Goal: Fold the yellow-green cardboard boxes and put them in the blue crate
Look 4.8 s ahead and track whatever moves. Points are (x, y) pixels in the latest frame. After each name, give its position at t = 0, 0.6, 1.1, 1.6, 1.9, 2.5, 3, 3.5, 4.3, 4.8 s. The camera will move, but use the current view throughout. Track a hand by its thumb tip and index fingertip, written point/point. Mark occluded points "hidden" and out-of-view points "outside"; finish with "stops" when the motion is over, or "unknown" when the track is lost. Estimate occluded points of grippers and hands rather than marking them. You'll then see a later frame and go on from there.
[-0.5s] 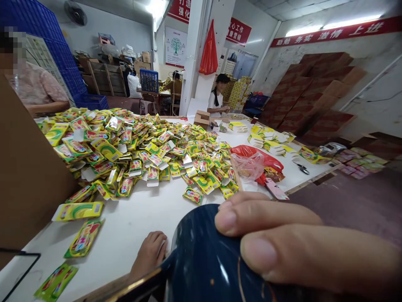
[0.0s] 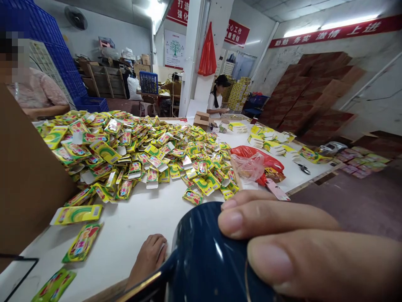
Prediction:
dark blue mug: hidden (251, 201) (259, 189) (256, 192) stops
yellow-green cardboard box: (193, 197) (193, 197) (193, 197) (193, 197) (192, 197) (164, 239) (161, 241) (160, 245) (180, 238) hidden

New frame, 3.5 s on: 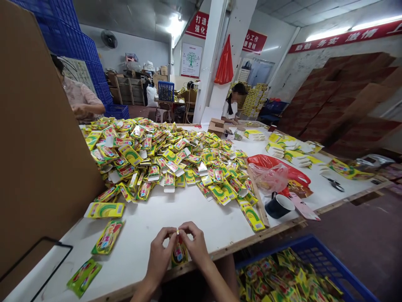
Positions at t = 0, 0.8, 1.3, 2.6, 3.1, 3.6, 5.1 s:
yellow-green cardboard box: (179, 250) (199, 245) hidden hidden hidden hidden hidden
yellow-green cardboard box: (170, 182) (170, 182) (167, 185) (173, 251) (172, 251) (214, 246) hidden
yellow-green cardboard box: hidden hidden hidden (173, 207) (173, 207) (173, 207) (176, 248)
left hand: (176, 234)/(178, 233) (177, 228)/(178, 221) (170, 193)/(167, 189) (169, 239)/(171, 233) (169, 235)/(171, 233) (170, 222)/(169, 214) (174, 243)/(175, 236)
right hand: (181, 231)/(179, 231) (207, 233)/(205, 232) (250, 251)/(248, 249) (179, 234)/(177, 229) (175, 232)/(174, 233) (221, 237)/(219, 235) (182, 233)/(180, 232)

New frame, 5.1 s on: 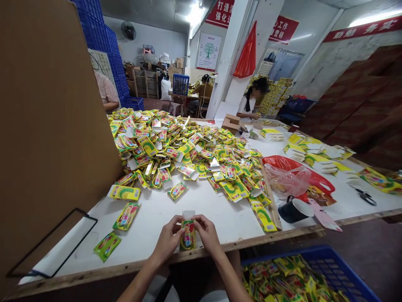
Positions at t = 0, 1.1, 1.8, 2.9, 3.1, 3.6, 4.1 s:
yellow-green cardboard box: (178, 191) (178, 191) (191, 220) (187, 236) (186, 236) stops
left hand: (186, 229)/(187, 223) (186, 218)/(188, 217) (191, 229)/(186, 210) (187, 224)/(189, 225) (185, 221)/(187, 222) stops
right hand: (194, 221)/(192, 221) (197, 223)/(195, 225) (201, 222)/(205, 216) (192, 224)/(188, 222) stops

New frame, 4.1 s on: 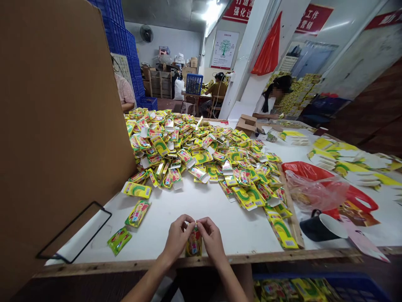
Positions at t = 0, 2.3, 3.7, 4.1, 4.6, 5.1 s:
yellow-green cardboard box: (199, 174) (199, 174) (191, 240) (190, 240) (210, 242) hidden
left hand: (194, 223)/(195, 226) outside (190, 229)/(192, 222) (190, 223)/(191, 224) (197, 224)/(200, 218) (208, 179)/(200, 170)
right hand: (198, 223)/(197, 226) (201, 187)/(204, 182) (196, 226)/(193, 223) (194, 223)/(193, 224) (223, 234)/(219, 232) (258, 262)/(256, 257)

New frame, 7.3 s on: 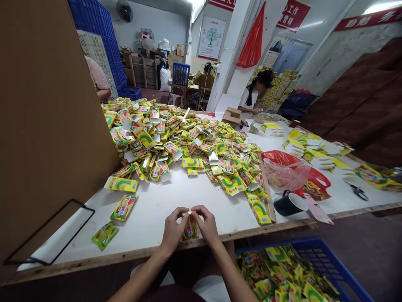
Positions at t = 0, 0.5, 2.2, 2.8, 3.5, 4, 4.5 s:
yellow-green cardboard box: (163, 170) (163, 170) (163, 167) (188, 218) (185, 227) (185, 229) hidden
left hand: (189, 213)/(191, 212) (188, 211)/(190, 211) (176, 170)/(165, 165) (186, 217)/(183, 205) (184, 214)/(185, 214) (184, 219)/(187, 219) (164, 173)/(158, 163)
right hand: (194, 212)/(192, 211) (192, 208)/(191, 211) (209, 230)/(206, 231) (194, 220)/(198, 207) (189, 212)/(187, 212) (188, 216)/(185, 217) (302, 253)/(301, 253)

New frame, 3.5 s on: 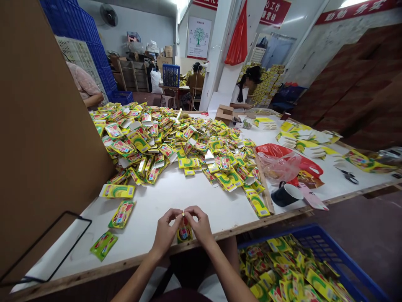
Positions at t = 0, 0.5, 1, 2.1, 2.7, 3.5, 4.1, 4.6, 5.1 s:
yellow-green cardboard box: (153, 174) (153, 174) (146, 171) (178, 229) (173, 232) hidden hidden hidden hidden
yellow-green cardboard box: (122, 214) (122, 214) (122, 214) (122, 214) (122, 214) (175, 218) (178, 233) (178, 232) (177, 229)
left hand: (183, 216)/(184, 215) (183, 220)/(186, 220) (160, 176)/(153, 166) (176, 218)/(178, 212) (172, 218)/(175, 217) (179, 225)/(168, 210) (171, 236)/(172, 230) (171, 236)/(176, 231) (175, 216)/(176, 215)
right hand: (187, 213)/(185, 213) (186, 217)/(184, 218) (298, 241)/(298, 241) (183, 214)/(180, 211) (177, 216)/(175, 216) (198, 226)/(198, 220) (190, 233)/(185, 229) (187, 229)/(182, 226) (181, 214)/(179, 214)

